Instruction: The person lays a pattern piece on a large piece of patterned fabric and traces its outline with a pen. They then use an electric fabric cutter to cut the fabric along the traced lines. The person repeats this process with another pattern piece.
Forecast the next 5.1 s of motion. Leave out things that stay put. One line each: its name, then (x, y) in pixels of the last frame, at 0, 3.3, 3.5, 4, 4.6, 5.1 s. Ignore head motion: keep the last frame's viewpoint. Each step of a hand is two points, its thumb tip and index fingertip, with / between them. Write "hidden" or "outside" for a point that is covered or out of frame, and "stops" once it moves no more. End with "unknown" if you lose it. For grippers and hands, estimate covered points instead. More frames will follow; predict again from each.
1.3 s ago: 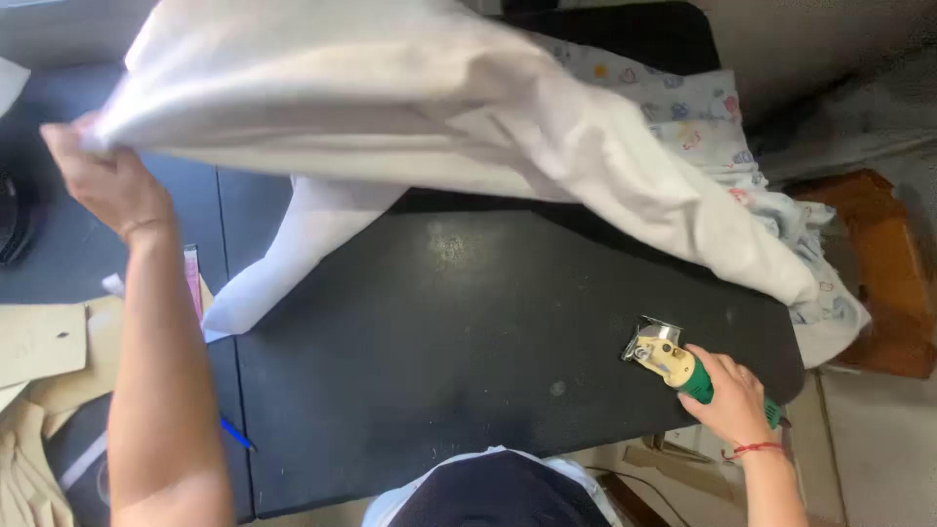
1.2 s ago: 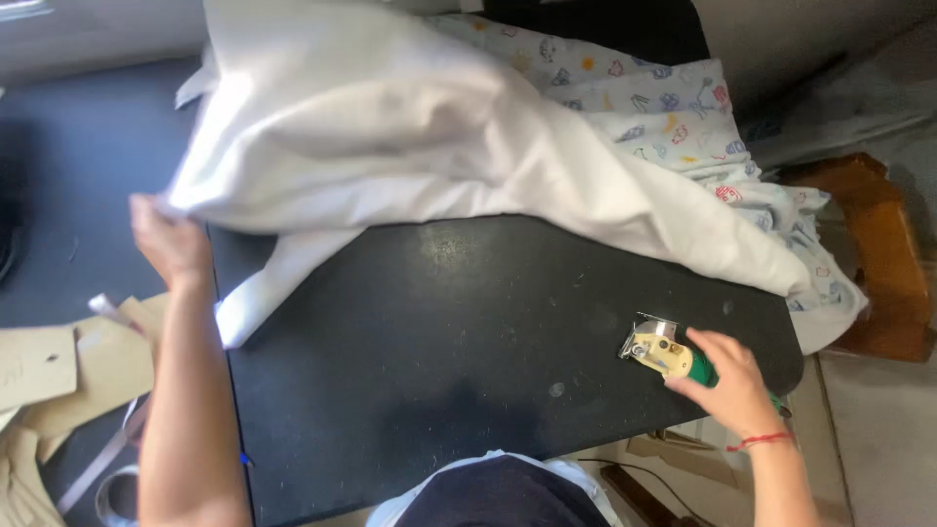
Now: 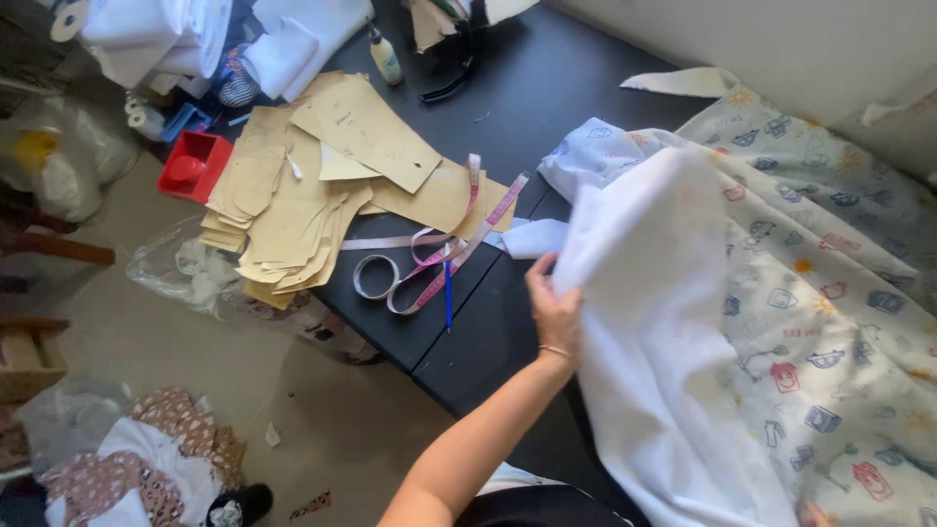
white printed fabric: (732, 307) (732, 354) (737, 343) (728, 352) (741, 342) (674, 291)
left hand: (574, 294)/(545, 254) (504, 301)/(497, 296) (522, 283)/(518, 284) (508, 300)/(491, 284) (472, 344)/(457, 323) (576, 408)/(582, 368)

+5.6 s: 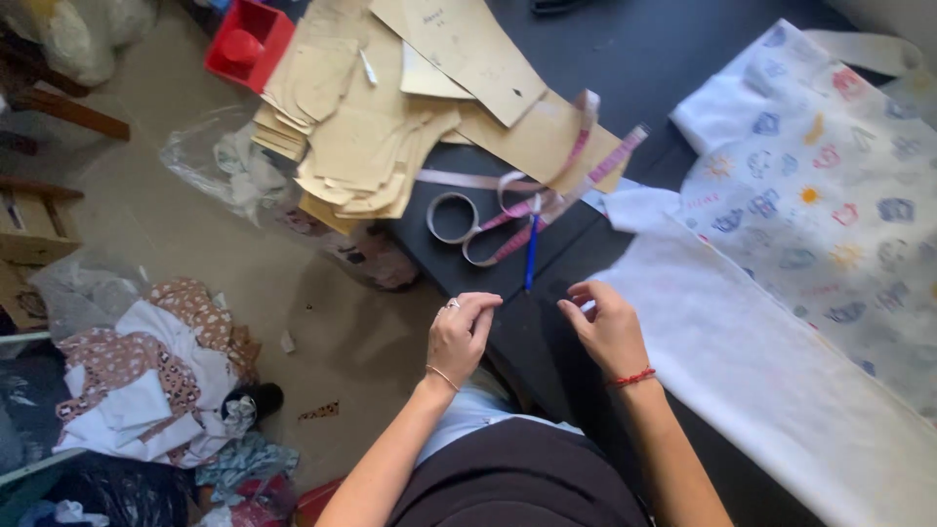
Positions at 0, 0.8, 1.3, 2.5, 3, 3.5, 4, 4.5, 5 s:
blue pen with white cap: (531, 246) (557, 267) (491, 252) (490, 145) (456, 133) (507, 166) (436, 154) (483, 155) (529, 181)
long tan trouser pattern piece: hidden hidden hidden hidden hidden hidden hidden (456, 100) (472, 145)
tan bodice pattern bundle: (366, 146) (351, 137) (349, 120) (356, 128) (329, 124) (334, 121) (322, 113) (319, 106) (358, 124)
wide creased tan pattern piece: hidden hidden hidden hidden (429, 144) (459, 155) (460, 136) (467, 178) (467, 178)
pink and white measuring tape: (545, 198) (564, 206) (560, 197) stops
left hand: (490, 308)/(503, 304) (365, 221)/(372, 188) (300, 140)/(304, 146) (276, 152)/(285, 155) (266, 150)/(273, 154) (270, 146)/(277, 151) (262, 137)/(269, 142) (259, 135)/(266, 139) (312, 163)/(319, 166)
right hand: (562, 302)/(570, 293) (544, 296)/(564, 299) (488, 268)/(487, 288) (459, 161)/(485, 149) (427, 146)/(456, 140) (499, 181)/(501, 183) (427, 169)/(431, 166) (460, 172)/(467, 172) (511, 200)/(518, 195)

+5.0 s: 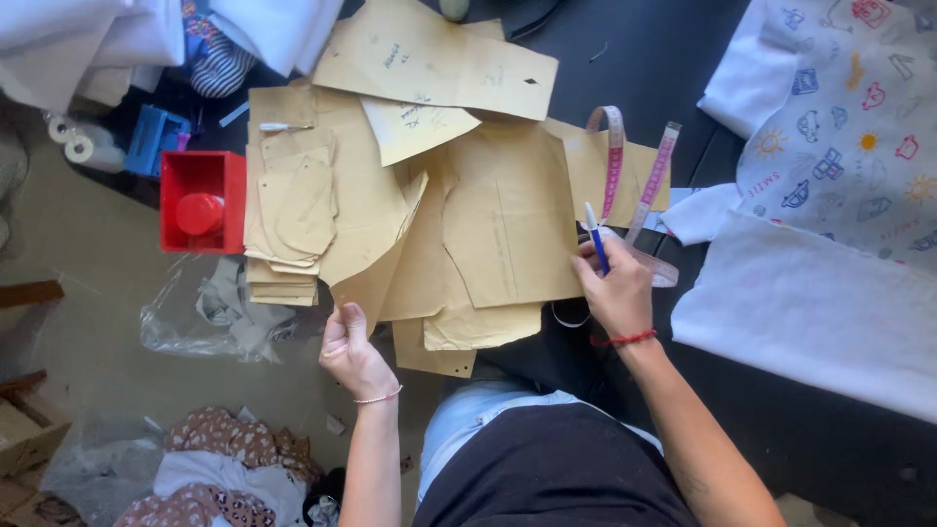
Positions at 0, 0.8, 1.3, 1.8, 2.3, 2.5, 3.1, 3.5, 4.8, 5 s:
white printed fabric: (827, 190) (827, 190) (827, 190) (827, 190) outside outside outside outside outside outside
blue pen with white cap: (597, 239) outside outside outside outside outside outside outside outside outside
long tan trouser pattern piece: (512, 217) outside outside outside outside stops
tan bodice pattern bundle: (378, 242) (583, 282) stops
left hand: (349, 306)/(356, 304) (829, 405)/(822, 367) (825, 359)/(791, 352) (749, 330)/(708, 291) (710, 344)/(678, 316) (713, 339)/(664, 318) (749, 332)/(717, 336) (736, 325)/(716, 338) (680, 77)/(694, 76) (683, 110)/(722, 71)
right hand: (575, 258)/(581, 250) outside outside outside outside outside outside outside outside outside

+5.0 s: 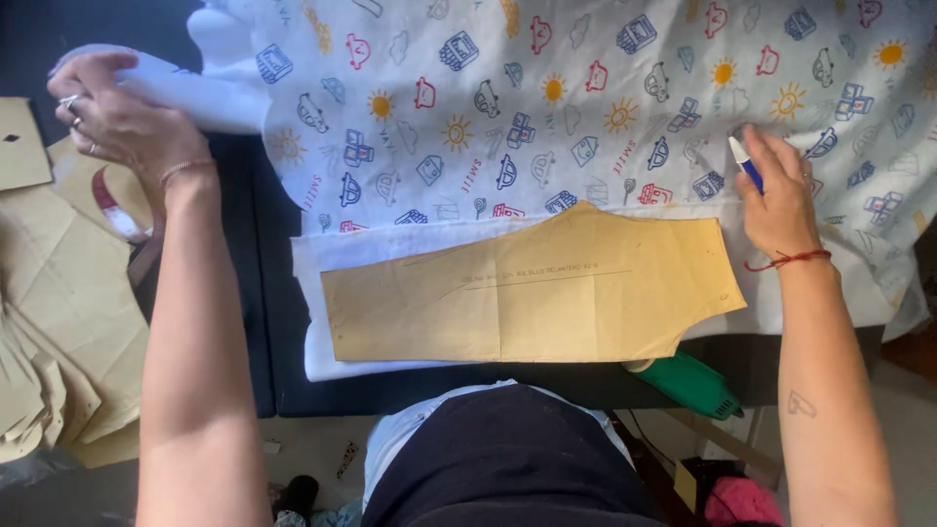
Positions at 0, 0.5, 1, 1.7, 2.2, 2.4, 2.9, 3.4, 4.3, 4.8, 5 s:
white printed fabric: (586, 161) (574, 175) (569, 147) (593, 164) (593, 164) (593, 164) (589, 156) (560, 141) stops
green electric fabric cutter: (685, 382) (685, 382) (685, 382) (660, 387) (789, 329) (787, 326) stops
blue pen with white cap: (747, 165) (834, 206) (804, 166) (675, 373) (827, 330) (818, 325) (748, 302) (711, 261) (720, 252) stops
long tan trouser pattern piece: (530, 290) (530, 290) (530, 290) (512, 259) (505, 253) (507, 251) (507, 251) (510, 259) (523, 266) (523, 275) (520, 275)
left hand: (127, 123)/(125, 65) (323, 265)/(306, 251) (305, 219)/(288, 202) (396, 302)/(387, 285) (380, 319)/(362, 298) (358, 336)/(320, 317) (312, 349)/(274, 340) (341, 321)/(310, 304) (343, 326)/(326, 325) (324, 332)/(313, 335) (326, 332)/(312, 333)
right hand: (745, 177)/(746, 132) (815, 222)/(809, 216) (796, 183)/(783, 170) (648, 409)/(680, 374) (753, 339)/(804, 360) (753, 340)/(808, 355) (701, 297)/(728, 314) (691, 266)/(707, 259) (686, 261)/(700, 265) (682, 260)/(700, 263) (683, 262)/(698, 270)

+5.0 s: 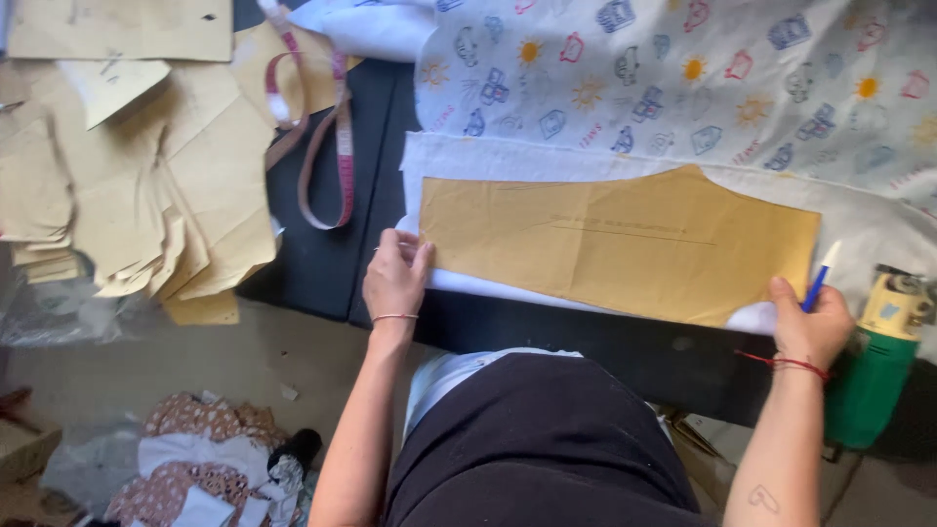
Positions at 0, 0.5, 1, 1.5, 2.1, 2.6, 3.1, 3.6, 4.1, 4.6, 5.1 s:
blue pen with white cap: (820, 278) (808, 281) (839, 288) (802, 359) (716, 377) (741, 213) (857, 253) (546, 200) (613, 182) (754, 171) (464, 206)
long tan trouser pattern piece: (618, 244) (601, 236) stops
left hand: (428, 248)/(414, 247) (660, 300)/(687, 251) (719, 292)/(791, 261) (744, 277)/(771, 271) (708, 321)/(801, 282) (677, 270)/(709, 205) (667, 265)/(698, 207) (501, 262)/(475, 208) (503, 267)/(464, 196) (487, 274)/(464, 224) (484, 290)/(461, 251)
right hand: (778, 281)/(793, 293) (774, 279)/(798, 287) (865, 250)/(879, 245) (834, 324)/(843, 319) (748, 345)/(752, 346) (749, 187)/(752, 180) (851, 221)/(858, 217) (510, 192)/(507, 181) (560, 179)/(558, 176) (695, 165)/(698, 159) (414, 228)/(410, 226)

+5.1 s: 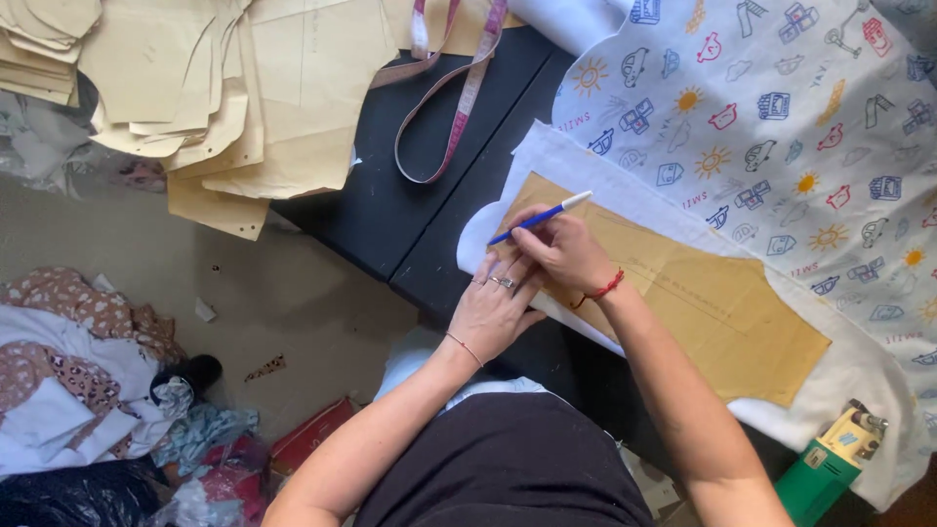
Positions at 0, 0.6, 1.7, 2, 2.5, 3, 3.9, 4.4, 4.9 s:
green electric fabric cutter: (827, 465) (827, 465) (827, 465) (827, 465) (828, 486) (725, 521) (709, 473) (729, 453) (793, 436)
blue pen with white cap: (539, 218) (577, 277) (772, 415) (817, 407) (800, 393) stops
long tan trouser pattern piece: (662, 290) (662, 290) (662, 290) (659, 295) (357, 61) (581, 196) (632, 257) stops
left hand: (547, 313)/(547, 269) (497, 256)/(514, 257) (510, 260)/(523, 264) (543, 246)/(519, 237) (226, 178)/(214, 177) (520, 218)/(572, 169) (777, 386)/(802, 410) (722, 373)/(786, 338) (734, 373)/(793, 337)
right hand: (516, 231)/(509, 225) (547, 283)/(539, 270) (762, 417)/(757, 409) (839, 431)/(844, 448) (801, 483)/(842, 500) (712, 519)/(708, 513) (714, 449)/(700, 467) (742, 427)/(715, 444) (821, 400)/(771, 417)

